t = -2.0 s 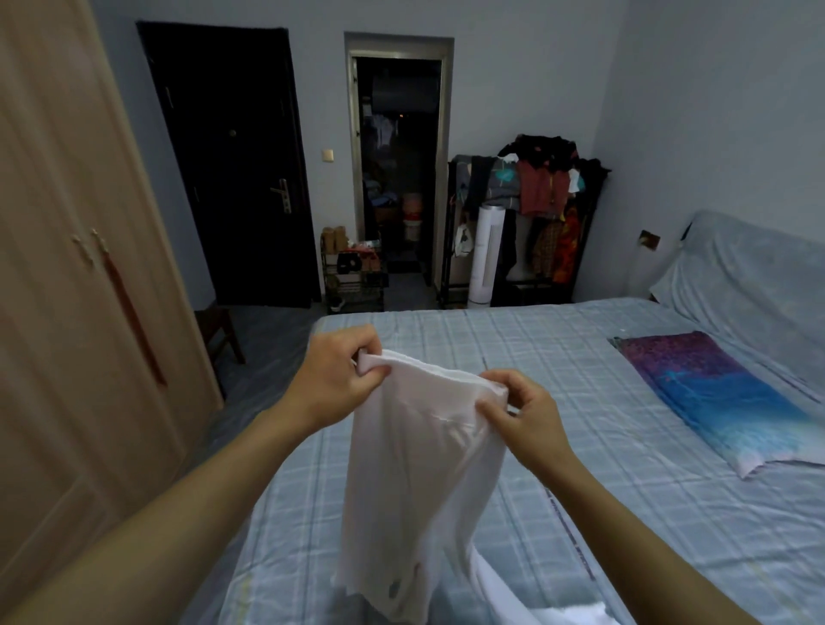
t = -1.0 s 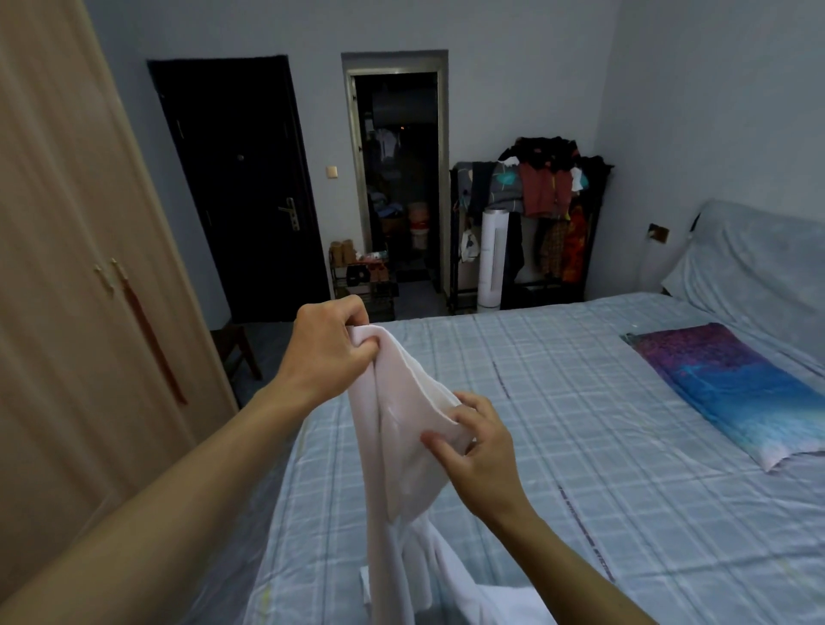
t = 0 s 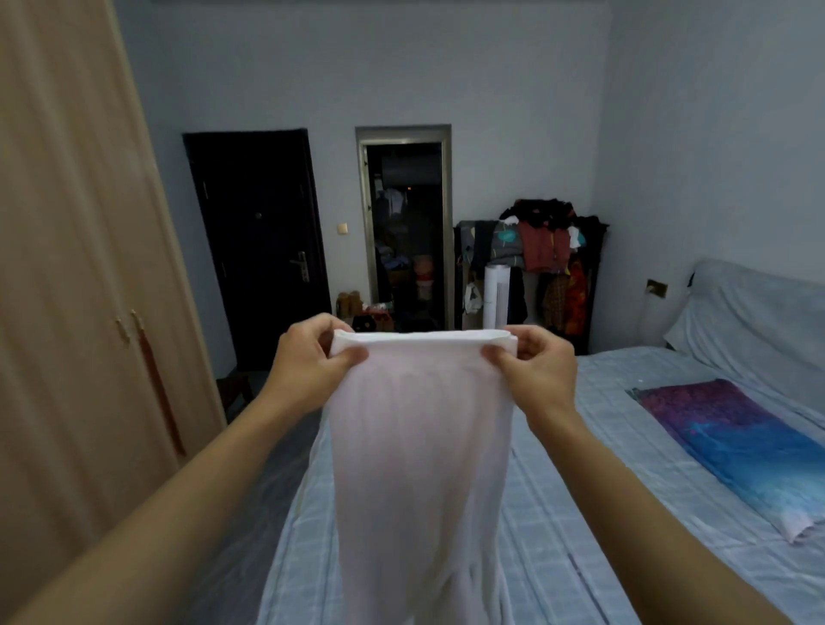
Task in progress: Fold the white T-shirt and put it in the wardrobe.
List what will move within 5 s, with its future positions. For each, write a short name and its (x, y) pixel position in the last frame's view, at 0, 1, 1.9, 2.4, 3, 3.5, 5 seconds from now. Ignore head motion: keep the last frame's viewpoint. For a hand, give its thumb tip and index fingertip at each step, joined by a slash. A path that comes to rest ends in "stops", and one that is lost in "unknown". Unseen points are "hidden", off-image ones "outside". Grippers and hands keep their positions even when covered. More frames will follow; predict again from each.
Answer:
white long-sleeved T-shirt: (420, 490) (403, 362) (402, 392) (405, 306) (412, 488) outside outside
left hand: (365, 347)/(357, 340) (326, 144)/(306, 131) (365, 298)/(360, 292) (368, 247)/(359, 245) (365, 465)/(359, 463) outside outside
right hand: (487, 346)/(496, 330) (493, 170)/(506, 152) (454, 308)/(458, 296) (443, 249)/(450, 240) (462, 459)/(462, 444) outside outside

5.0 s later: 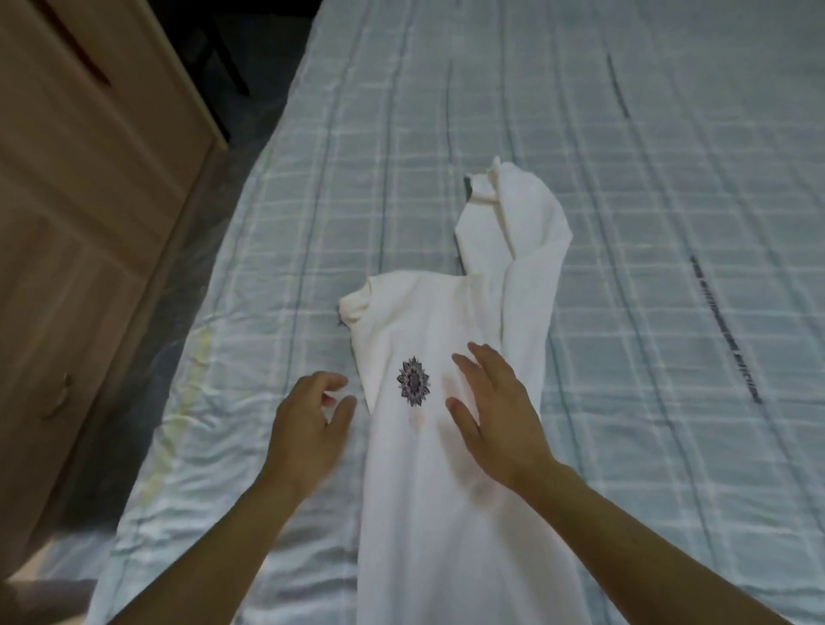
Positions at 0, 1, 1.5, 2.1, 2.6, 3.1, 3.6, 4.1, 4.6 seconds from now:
white long-sleeved T-shirt: (445, 464) (459, 424) (444, 416) (444, 416) (444, 416) (470, 366) (510, 346) (498, 372) (495, 386)
left hand: (349, 399)/(347, 386) (386, 325)/(369, 309) (365, 283)/(345, 244) (410, 324)/(404, 291) (459, 231)/(452, 215) (488, 198)/(499, 192) (594, 131)/(613, 122) (526, 210)/(527, 213) (560, 216)/(548, 205)
right hand: (454, 395)/(459, 358) (422, 336)/(436, 305) (419, 326)/(429, 298) (415, 320)/(429, 288) (531, 227)/(550, 212) (543, 208)/(555, 218) (705, 124)/(712, 135) (607, 176)/(604, 170) (591, 207)/(598, 217)

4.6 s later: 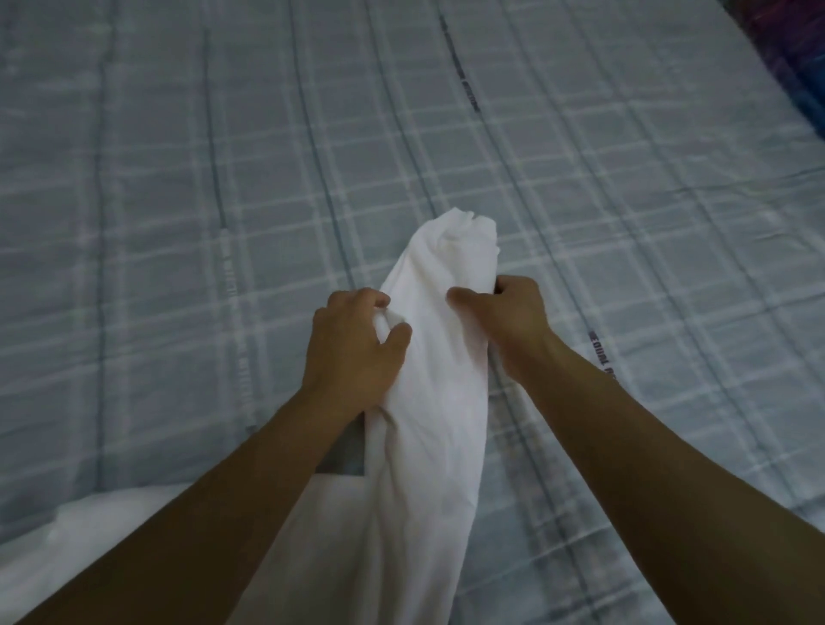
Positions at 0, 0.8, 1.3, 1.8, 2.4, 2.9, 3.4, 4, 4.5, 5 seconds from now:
white long-sleeved T-shirt: (380, 522) (392, 544) (414, 553) (405, 538) (388, 530) (384, 529) (296, 515) (334, 575) (340, 590) (337, 596)
left hand: (405, 322)/(386, 296) (417, 409)/(412, 400) (468, 468)/(459, 427) (480, 463)/(479, 431) (544, 496)/(516, 425) (513, 472)/(509, 433) (470, 578)/(438, 495) outside outside outside
right hand: (449, 294)/(463, 297) (630, 319)/(633, 309) (790, 339)/(765, 328) (746, 413)/(750, 411) (768, 417)/(765, 407) (777, 446)/(776, 445) (772, 444)/(774, 419) outside unknown

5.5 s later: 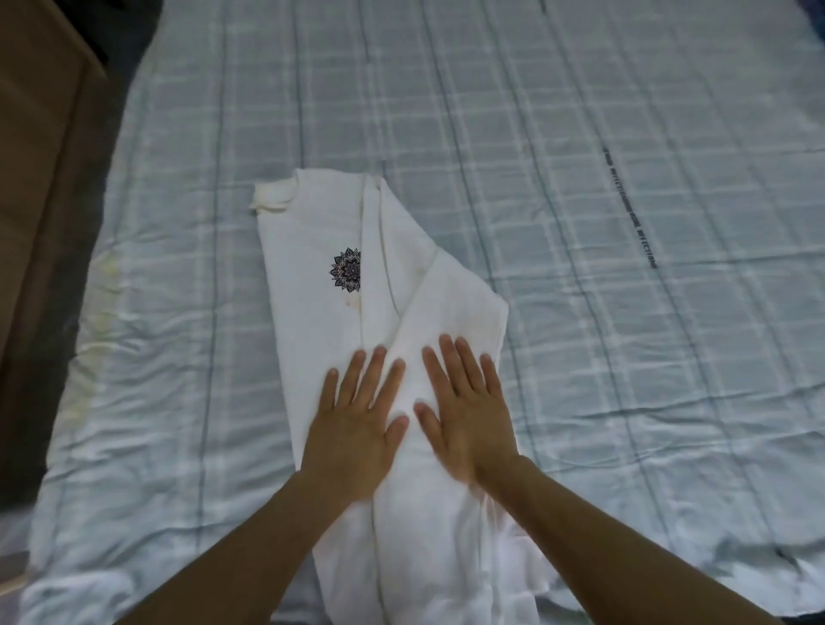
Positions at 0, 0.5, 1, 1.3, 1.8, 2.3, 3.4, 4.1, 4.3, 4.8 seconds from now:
white long-sleeved T-shirt: (393, 399) (393, 399) (393, 399) (388, 385) (389, 365) (414, 442) (427, 554) (419, 522) (419, 520) (397, 424)
left hand: (400, 415)/(394, 363) (366, 323)/(350, 278) (326, 239)/(316, 223) (308, 226)/(268, 185) (295, 211)/(272, 193) (299, 481)/(302, 441) (398, 530)/(377, 470) (341, 436)/(337, 382) (351, 422)/(342, 385) (311, 337)/(306, 321)
right hand: (422, 398)/(433, 348) (412, 288)/(409, 256) (396, 234)/(392, 204) (386, 232)/(382, 205) (403, 227)/(400, 211) (464, 432)/(431, 420) (436, 478)/(442, 405) (451, 413)/(427, 344) (453, 415)/(431, 375) (452, 325)/(451, 292)

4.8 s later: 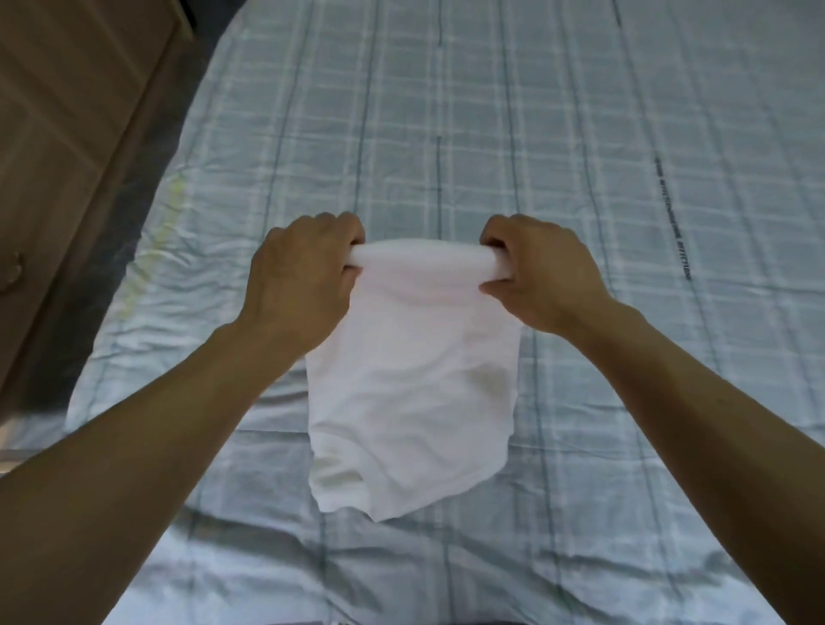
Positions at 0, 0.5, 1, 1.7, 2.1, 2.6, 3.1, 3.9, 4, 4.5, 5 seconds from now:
white long-sleeved T-shirt: (412, 367) (422, 426) (417, 432) (417, 432) (417, 432) (435, 442) (350, 455) hidden hidden hidden hidden
left hand: (351, 264)/(349, 246) (324, 462)/(349, 441) (401, 398)/(383, 357) (396, 421)/(379, 367) (397, 417)/(378, 361) (400, 414)/(376, 358) (288, 504)/(261, 450) unknown
right hand: (481, 280)/(487, 248) (507, 463)/(490, 435) (436, 387)/(446, 348) (429, 409)/(439, 357) (431, 404)/(441, 356) (448, 427)/(439, 370) (380, 453)/(342, 403) unknown

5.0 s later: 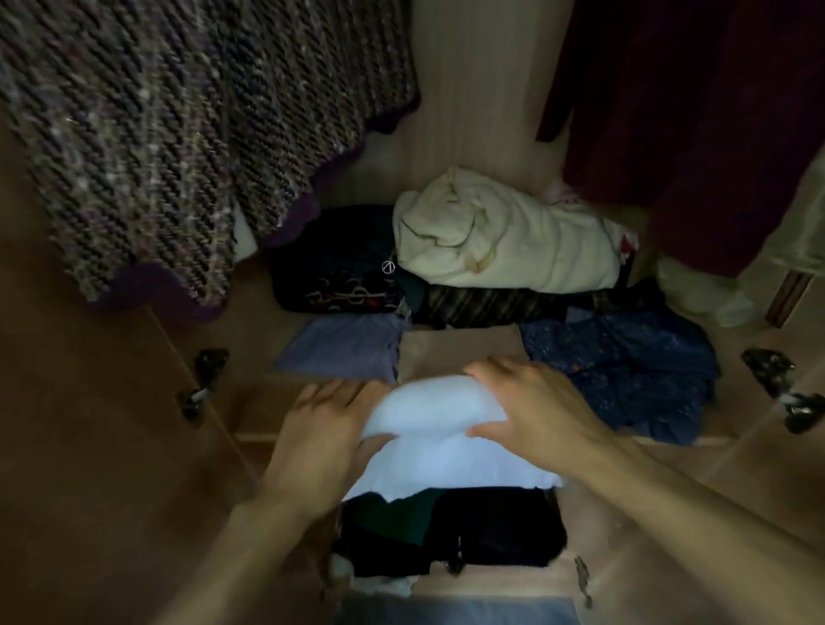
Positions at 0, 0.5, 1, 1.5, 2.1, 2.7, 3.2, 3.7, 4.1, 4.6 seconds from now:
white long-sleeved T-shirt: (438, 438) (452, 356) (449, 348) stops
left hand: (392, 432)/(391, 393) (423, 323)/(420, 302) (436, 316)/(437, 294) (461, 325)/(458, 294) (463, 318)/(456, 295) (478, 356)/(465, 335) (633, 571)/(601, 519) outside outside unknown
right hand: (462, 433)/(465, 379) (471, 338)/(478, 303) (460, 308)/(473, 299) (469, 319)/(475, 302) (470, 310)/(481, 303) (516, 352)/(529, 341) (720, 615)/(686, 532) outside unknown

